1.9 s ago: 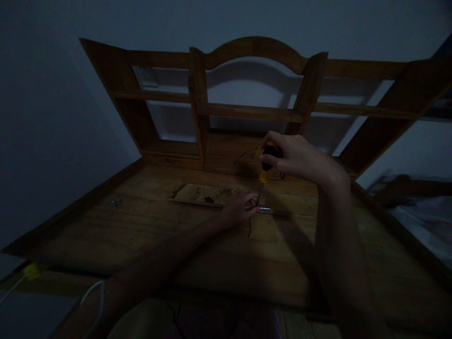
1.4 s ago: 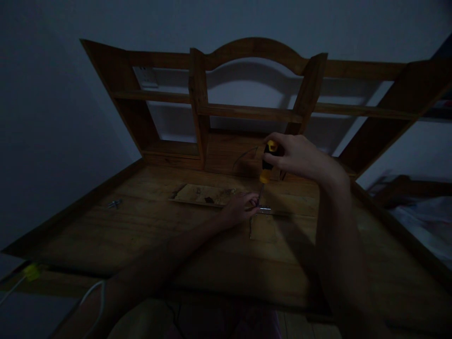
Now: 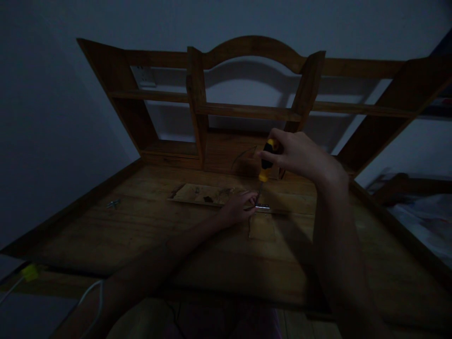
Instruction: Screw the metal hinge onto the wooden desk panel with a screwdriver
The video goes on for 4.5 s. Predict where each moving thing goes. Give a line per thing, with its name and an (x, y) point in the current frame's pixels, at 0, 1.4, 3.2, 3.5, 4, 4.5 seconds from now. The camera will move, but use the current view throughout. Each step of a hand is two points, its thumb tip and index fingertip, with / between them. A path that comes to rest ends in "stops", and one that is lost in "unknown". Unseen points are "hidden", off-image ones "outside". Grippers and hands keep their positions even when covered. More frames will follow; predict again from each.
yellow and black screwdriver: (265, 170) (291, 148) (331, 157) (329, 160) (320, 158) (308, 161)
right hand: (262, 155)/(270, 148) (295, 128)/(292, 113) (338, 131)/(341, 125) (331, 135)/(334, 131) (319, 138)/(317, 129) unknown

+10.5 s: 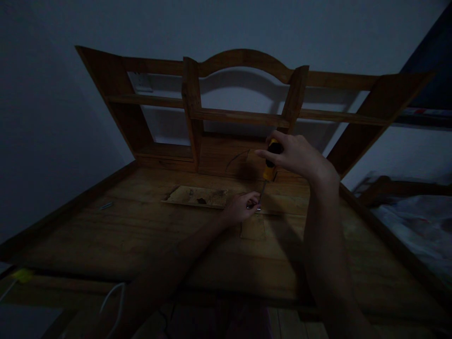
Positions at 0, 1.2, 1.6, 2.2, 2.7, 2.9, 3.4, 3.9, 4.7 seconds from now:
right hand: (264, 151)/(267, 145) (263, 154)/(269, 153) (264, 153)/(268, 153) (265, 154)/(270, 154) (268, 152)/(273, 154) (272, 156)/(268, 154) (268, 156)/(266, 153) (266, 156)/(265, 153) (264, 155)/(267, 155)

